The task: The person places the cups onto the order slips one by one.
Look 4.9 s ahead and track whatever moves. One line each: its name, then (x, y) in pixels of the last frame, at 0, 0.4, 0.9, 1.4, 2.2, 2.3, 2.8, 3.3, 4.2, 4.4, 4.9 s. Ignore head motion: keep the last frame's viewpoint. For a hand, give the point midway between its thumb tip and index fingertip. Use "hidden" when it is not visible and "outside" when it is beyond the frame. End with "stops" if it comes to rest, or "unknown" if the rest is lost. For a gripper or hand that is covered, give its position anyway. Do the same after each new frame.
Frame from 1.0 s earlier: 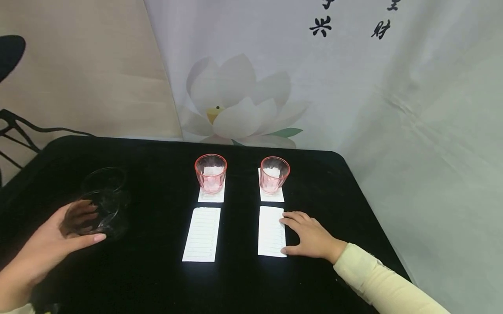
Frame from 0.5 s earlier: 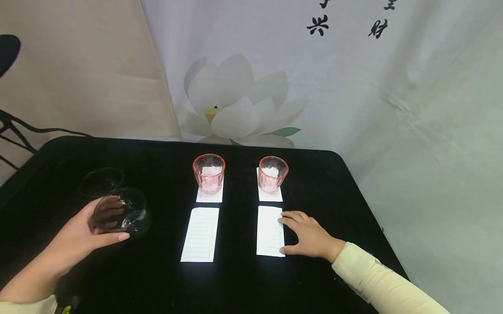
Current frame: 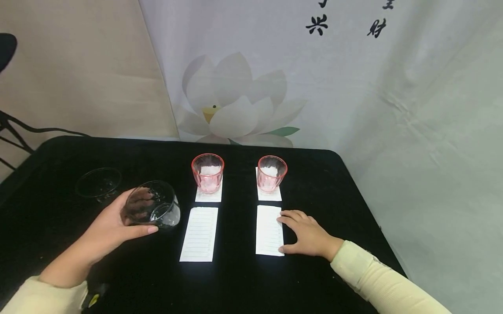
smoky gray glass cup: (153, 207) (171, 204) (205, 205) (228, 206) (255, 205) (256, 205) (266, 207) (270, 211) (275, 217) stops
left hand: (147, 206) (168, 203) (200, 204) (222, 205) (248, 206) (250, 205) (260, 207) (265, 212) (270, 217) stops

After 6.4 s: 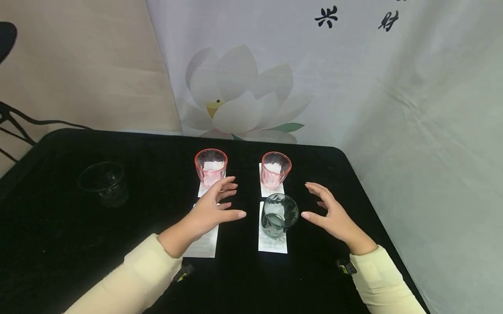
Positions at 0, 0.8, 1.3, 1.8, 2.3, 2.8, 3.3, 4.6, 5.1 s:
left hand: (235, 194) (193, 186) (165, 176) (133, 169) (98, 161) (77, 163) (75, 168) (88, 179) (92, 178)
right hand: (300, 199) (292, 187) (279, 184) (266, 187) (253, 190) (239, 195) (224, 203) (201, 223) (200, 221)

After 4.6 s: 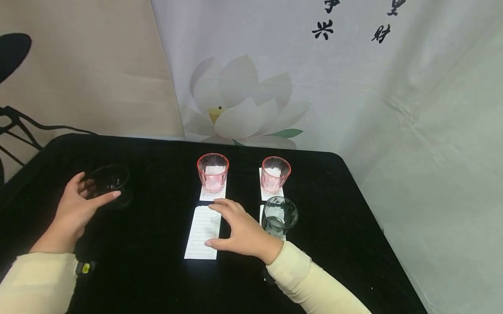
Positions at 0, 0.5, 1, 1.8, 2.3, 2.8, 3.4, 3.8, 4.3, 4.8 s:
smoky gray glass cup: (110, 187) (111, 186) (110, 186) (111, 186) (112, 183) (126, 181) (144, 181) (154, 183) (170, 190) (183, 198)
left hand: (95, 181) (99, 180) (101, 181) (99, 180) (100, 178) (113, 175) (134, 175) (143, 178) (160, 186) (174, 195)
right hand: (203, 224) (203, 222) (205, 226) (209, 233) stops

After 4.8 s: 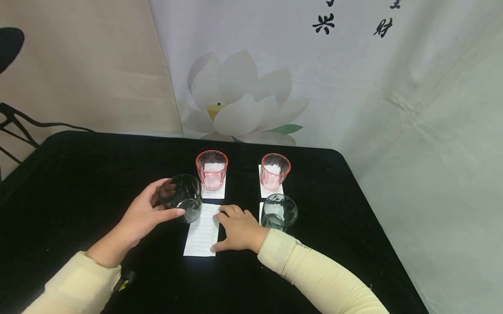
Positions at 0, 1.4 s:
smoky gray glass cup: (181, 198) (197, 214)
left hand: (172, 193) (188, 208)

